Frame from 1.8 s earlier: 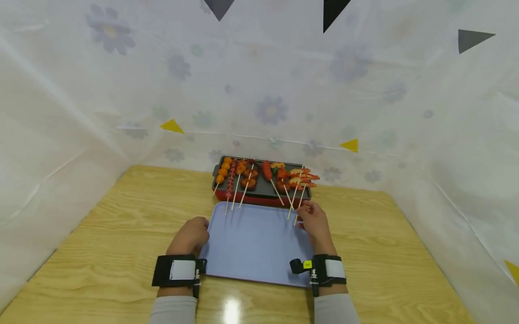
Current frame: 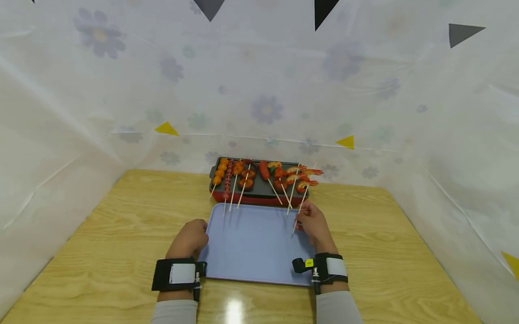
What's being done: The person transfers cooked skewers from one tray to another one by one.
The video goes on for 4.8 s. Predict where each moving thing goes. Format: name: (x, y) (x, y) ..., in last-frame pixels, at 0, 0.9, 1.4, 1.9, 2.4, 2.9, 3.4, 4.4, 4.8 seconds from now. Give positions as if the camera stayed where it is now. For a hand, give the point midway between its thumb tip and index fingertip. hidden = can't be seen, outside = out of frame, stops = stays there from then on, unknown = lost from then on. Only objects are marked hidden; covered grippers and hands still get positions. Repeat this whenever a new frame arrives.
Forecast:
shrimp skewer: (307, 184) (313, 180) (313, 178) (316, 175) (312, 174) (317, 175) (318, 175) (314, 174) (318, 178)
right hand: (301, 210) (308, 209) (307, 206) (309, 202) (307, 200) (309, 197) (311, 198) (311, 200) (314, 202)

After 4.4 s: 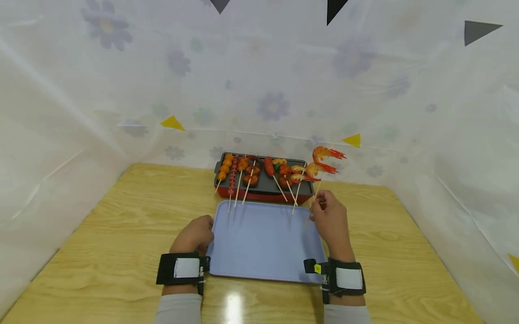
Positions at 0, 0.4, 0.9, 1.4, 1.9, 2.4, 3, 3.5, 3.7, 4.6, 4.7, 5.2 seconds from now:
shrimp skewer: (320, 172) (325, 176) (323, 187) (313, 204) (313, 216) (309, 225) (309, 229) stops
right hand: (317, 198) (320, 200) (322, 210) (316, 227) (318, 240) (316, 249) (317, 253) (316, 253) (316, 254) (307, 217) (308, 217) (314, 216)

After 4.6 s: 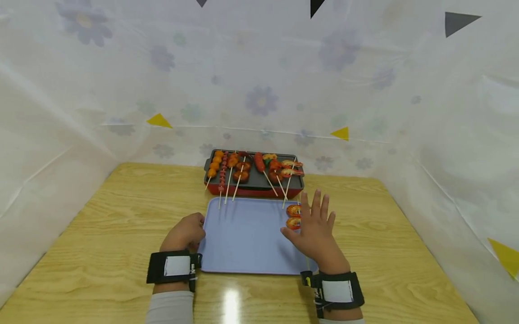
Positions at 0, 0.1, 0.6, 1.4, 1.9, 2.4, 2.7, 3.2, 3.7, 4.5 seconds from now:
right hand: (297, 210) (298, 210) (304, 209) (305, 209) (302, 205) (301, 196) (299, 190) (295, 187) stops

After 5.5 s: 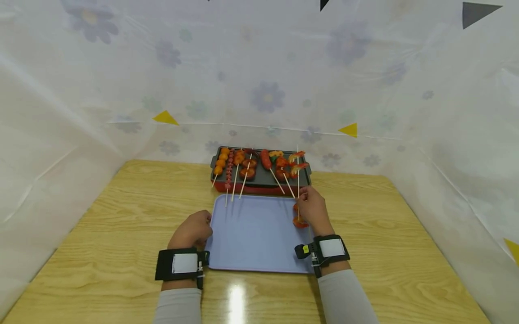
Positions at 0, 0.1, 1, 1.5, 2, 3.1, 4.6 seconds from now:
shrimp skewer: (297, 169) (298, 170) (305, 169) (306, 168) (307, 167) (317, 167) (315, 171)
right hand: (301, 196) (301, 196) (304, 196) (306, 196) (306, 194) (312, 194) (315, 198)

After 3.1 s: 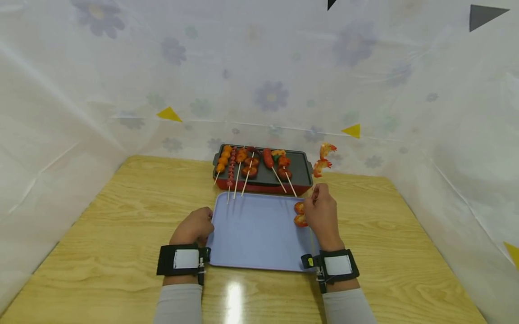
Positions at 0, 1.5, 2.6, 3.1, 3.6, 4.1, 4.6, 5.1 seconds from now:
shrimp skewer: (319, 167) (318, 170) (314, 192) (307, 205) (303, 213) (300, 219) (298, 220) (296, 221)
right hand: (314, 194) (317, 197) (315, 220) (311, 232) (309, 242) (308, 247) (304, 246) (303, 235)

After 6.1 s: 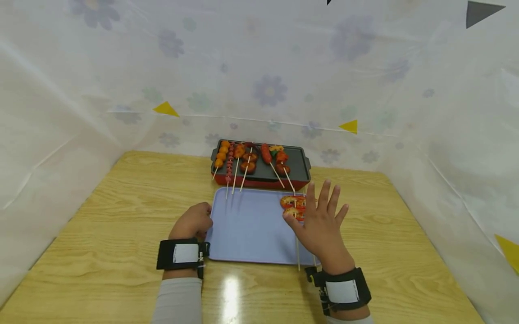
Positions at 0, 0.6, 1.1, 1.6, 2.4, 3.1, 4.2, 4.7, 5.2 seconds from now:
right hand: (301, 199) (299, 184) (297, 177) (291, 173) (288, 185) stops

